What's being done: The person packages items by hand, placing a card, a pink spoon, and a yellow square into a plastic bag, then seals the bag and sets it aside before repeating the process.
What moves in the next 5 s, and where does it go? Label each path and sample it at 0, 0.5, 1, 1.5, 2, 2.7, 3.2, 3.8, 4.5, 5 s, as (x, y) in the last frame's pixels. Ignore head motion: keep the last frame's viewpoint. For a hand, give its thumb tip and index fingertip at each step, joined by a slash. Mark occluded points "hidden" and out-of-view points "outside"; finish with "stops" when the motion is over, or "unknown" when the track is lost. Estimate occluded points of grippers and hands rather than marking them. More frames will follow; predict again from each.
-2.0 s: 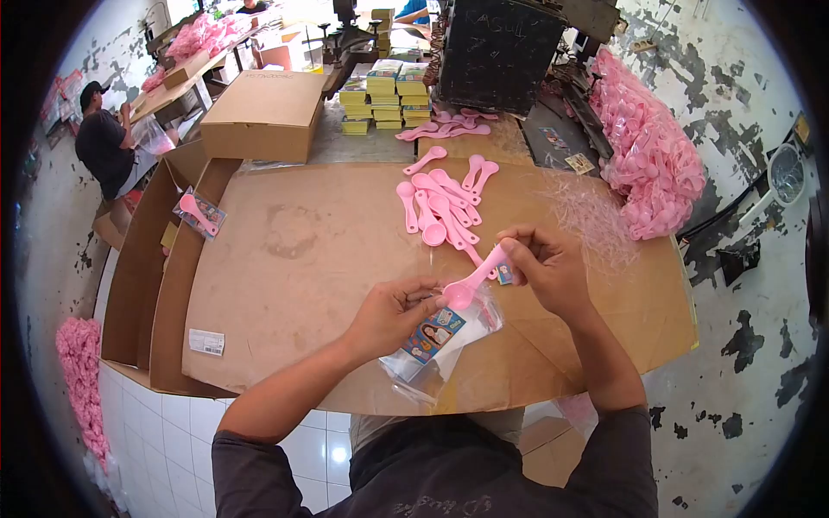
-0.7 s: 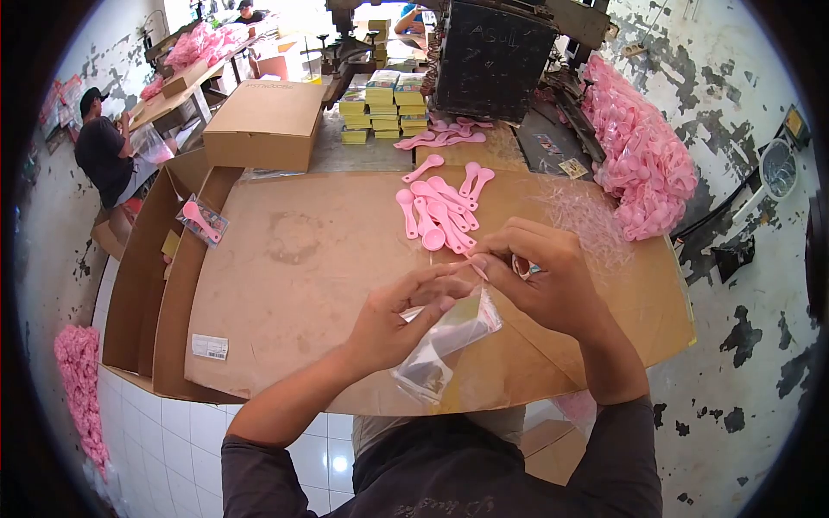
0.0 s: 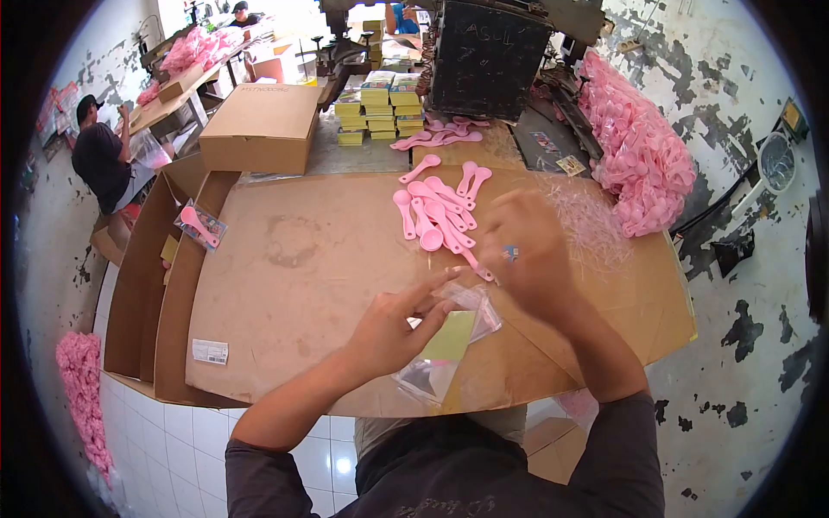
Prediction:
blue picture card with yellow back: (449, 335) (447, 325) (447, 313) (451, 316) (453, 319) (453, 318) (449, 303) (203, 214) hidden hidden
clear plastic bag: (448, 330) (447, 320) (447, 312) (451, 318) (453, 320) (453, 321) (449, 307) (202, 214) hidden hidden
blue picture card with yellow back: (510, 255) (510, 255) (510, 255) (510, 255) (510, 255) (510, 255) (510, 255) (510, 255) (510, 255) (545, 256)
left hand: (442, 307)/(450, 277) (435, 291)/(439, 259) (434, 285)/(438, 259) (435, 290)/(444, 280) (427, 299)/(443, 283) (436, 297)/(447, 285) (434, 284)/(442, 266) (195, 217)/(193, 219) (177, 205)/(172, 194) (447, 313)/(435, 296)
right hand: (483, 245)/(489, 234) (613, 225)/(611, 204) (462, 295)/(453, 277) (472, 283)/(464, 277) (486, 290)/(472, 283) (480, 298)/(468, 287) (471, 306)/(460, 287) (524, 261)/(518, 252) (539, 253)/(538, 240) (532, 257)/(534, 242)

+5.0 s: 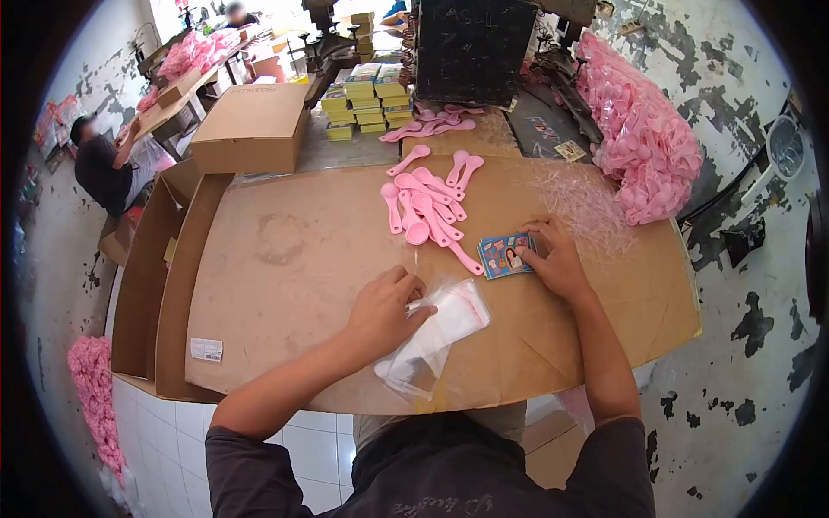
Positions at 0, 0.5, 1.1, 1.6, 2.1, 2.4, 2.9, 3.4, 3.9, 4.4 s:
blue picture card with yellow back: (506, 254) (508, 250) (459, 288) (438, 323) (457, 242) (445, 262) (424, 289) (395, 315) (386, 304) (398, 311)
clear plastic bag: (431, 333) (422, 326) (411, 307) (409, 330) (413, 329) (415, 335) (418, 333) (416, 329) (409, 317) (412, 323)
pink plastic spoon: hidden hidden hidden hidden hidden hidden hidden hidden (459, 197) (453, 257)
left hand: (431, 309)/(419, 291) (427, 303)/(422, 299) (415, 290)/(419, 286) (414, 289)/(419, 283) (414, 288)/(420, 289) (420, 299)/(424, 295) (425, 308)/(429, 300) (419, 297)/(426, 291) (409, 283)/(415, 274) (416, 290)/(425, 286)
right hand: (523, 249)/(525, 232) (529, 244)/(527, 239) (488, 275)/(482, 270) (464, 307)/(456, 302) (491, 240)/(487, 228) (485, 256)/(477, 248) (461, 282)/(455, 263) (447, 264)/(439, 256) (494, 195)/(490, 179) (492, 229)/(483, 222)

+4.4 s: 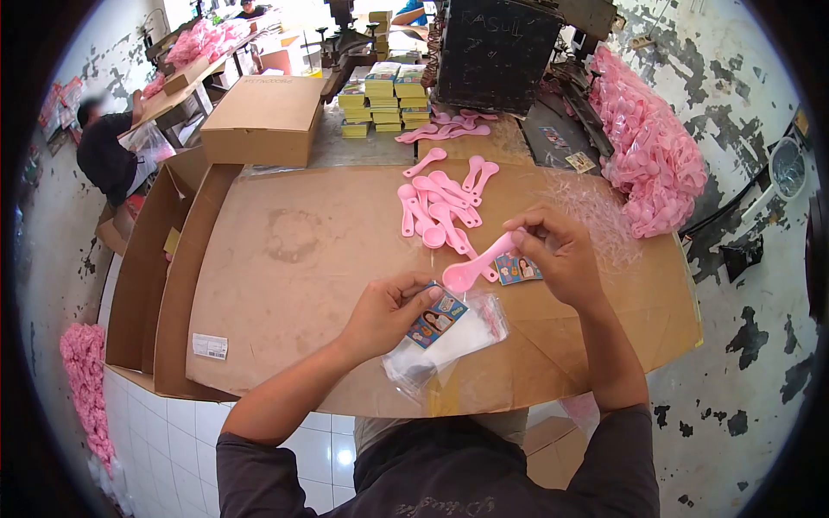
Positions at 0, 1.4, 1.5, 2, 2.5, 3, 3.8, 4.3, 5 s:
blue picture card with yellow back: (434, 316) (431, 345) (435, 342) (453, 328) (443, 338) (442, 347) (446, 328) (451, 323) (458, 312)
clear plastic bag: (429, 326) (431, 347) (437, 334) (452, 328) (443, 338) (442, 341) (446, 324) (451, 316) (457, 315)
pink plastic spoon: (478, 263) (439, 350) (452, 336) (448, 360) hidden hidden hidden hidden (454, 344)
left hand: (438, 294)/(445, 290) (441, 315)/(461, 293) (438, 302)/(452, 271) (439, 308)/(450, 279) (432, 302)/(439, 273) (443, 314)/(448, 278) (438, 303)/(440, 263) (435, 286)/(438, 257) (434, 291)/(446, 278)
right hand: (518, 237)/(509, 229) (459, 307)/(449, 287) (468, 297)/(455, 278) (470, 281)/(462, 253) (448, 288)/(446, 271) (489, 243)/(491, 227) (563, 235)/(558, 231) (511, 273)/(506, 245) (480, 283)/(472, 276)

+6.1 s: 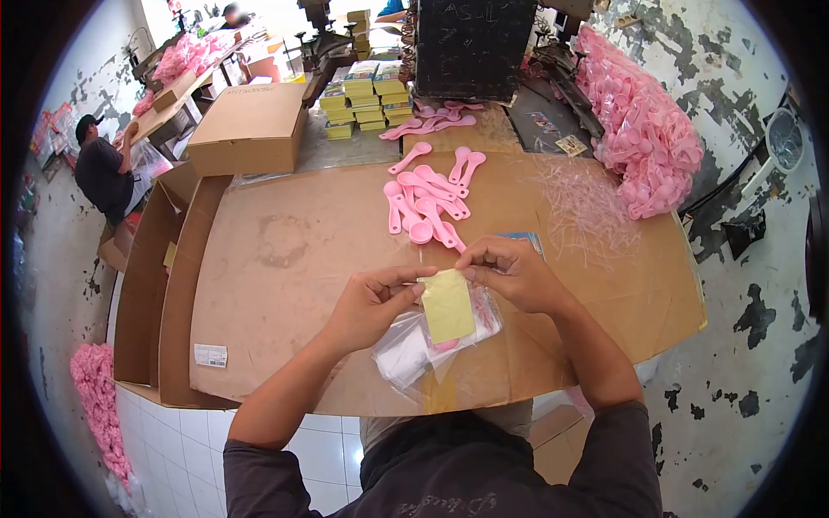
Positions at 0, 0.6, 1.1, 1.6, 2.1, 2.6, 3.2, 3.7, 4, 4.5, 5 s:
blue picture card with yellow back: (447, 306) (401, 258) hidden hidden hidden hidden hidden hidden hidden hidden hidden
clear plastic bag: (447, 310) (401, 262) hidden hidden hidden hidden hidden hidden hidden hidden hidden
pink plastic spoon: (446, 344) (410, 305) hidden hidden hidden hidden hidden hidden hidden hidden hidden
blue picture card with yellow back: (521, 242) (521, 242) (521, 242) (521, 242) (521, 242) (509, 254) (482, 270) (482, 257) (485, 251) (465, 283) (424, 301)
clear plastic bag: hidden (434, 331) (434, 331) (434, 331) (434, 331) (434, 331) (434, 325) (420, 329) (421, 329) (431, 326) (422, 318)
left hand: (419, 289)/(433, 274) (375, 263)/(379, 242) (416, 299)/(412, 260) (481, 465)/(504, 447) (465, 412)/(459, 391) (413, 379)/(417, 370) (443, 302)/(445, 282) (440, 279)/(433, 245) (440, 284)/(431, 252) (451, 302)/(451, 263) (430, 278)/(428, 255)
right hand: (467, 274)/(458, 260) (473, 258)/(461, 230) (517, 257)/(513, 232) (510, 259)/(507, 235) (508, 263)/(504, 237) (511, 253)/(511, 230) (484, 276)/(480, 265) (493, 263)/(486, 239) (497, 258)/(491, 233) (470, 282)/(466, 248) (466, 250)/(460, 236)

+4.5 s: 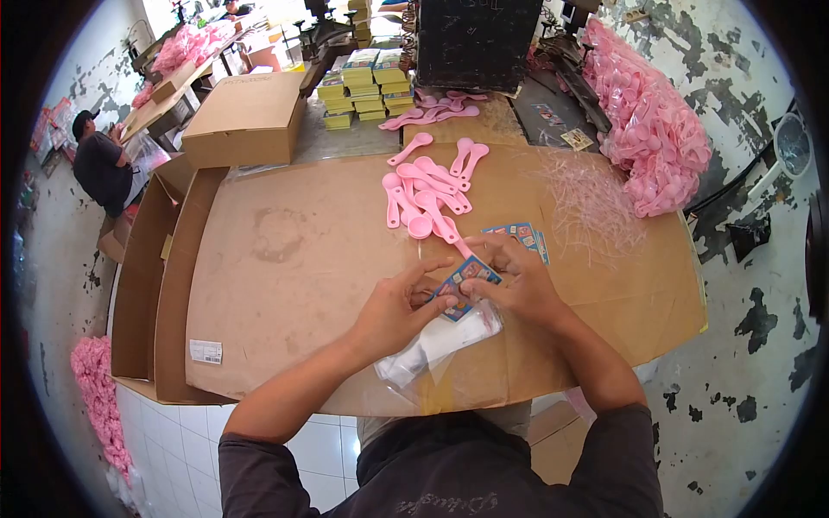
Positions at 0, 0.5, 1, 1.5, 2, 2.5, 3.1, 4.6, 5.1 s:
blue picture card with yellow back: (465, 286) (425, 302) (417, 292) (418, 293) (420, 292) (429, 315) hidden (434, 335) (429, 319)
clear plastic bag: (429, 326) (418, 319) (412, 310) (413, 309) (414, 310) (424, 326) (414, 320) (430, 337) (429, 314)
pink plastic spoon: hidden hidden (433, 214) (443, 207) (470, 247) (438, 284) hidden hidden hidden
left hand: (450, 302)/(451, 261) (428, 277)/(427, 252) (422, 269)/(422, 248) (422, 267)/(423, 248) (425, 269)/(428, 249) (442, 289)/(451, 271) (428, 290)/(441, 253) (430, 301)/(433, 260) (419, 278)/(425, 248)
right hand: (470, 282)/(466, 246) (467, 248)/(461, 233) (481, 226)/(471, 208) (466, 221)/(467, 212) (507, 239)/(495, 228) (469, 256)/(461, 244) (464, 272)/(463, 259) (444, 270)/(442, 253) (612, 191)/(604, 178)

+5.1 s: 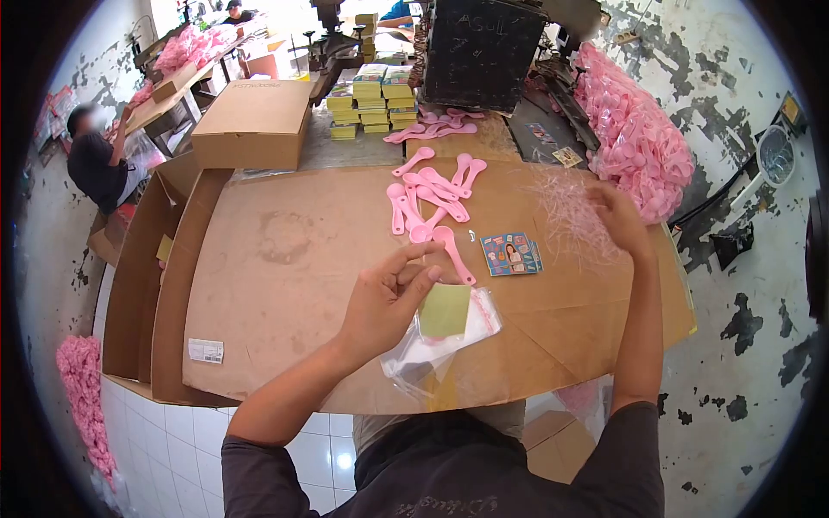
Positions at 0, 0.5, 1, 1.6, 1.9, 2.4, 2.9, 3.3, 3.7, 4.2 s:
blue picture card with yellow back: (444, 310) (448, 305) (457, 294) (462, 301) (462, 299) (449, 277) hidden hidden hidden hidden
clear plastic bag: (444, 306) (450, 305) (459, 297) (463, 304) (464, 302) (448, 284) (139, 222) hidden hidden hidden
pink plastic spoon: hidden (448, 337) (455, 325) (457, 337) (459, 336) (446, 322) (142, 223) hidden hidden hidden
clear plastic bag: hidden hidden hidden hidden hidden (439, 333) (439, 333) (443, 329) (431, 326) (425, 320)
left hand: (432, 275)/(436, 249) (435, 266)/(442, 249) (438, 273)/(445, 265) (428, 274)/(446, 266) (437, 280)/(449, 267) (428, 280)/(436, 262) (283, 188)/(290, 177) (445, 308)/(438, 285) (434, 297)/(429, 287) (438, 285)/(424, 238)
right hand: (601, 203)/(593, 191) (480, 288)/(469, 258) (476, 268)/(467, 262) (485, 274)/(475, 268) (481, 273)/(469, 256) (480, 268)/(466, 243) (519, 245)/(516, 221) (521, 248)/(521, 233) (519, 247)/(513, 239) (497, 250)/(488, 237)

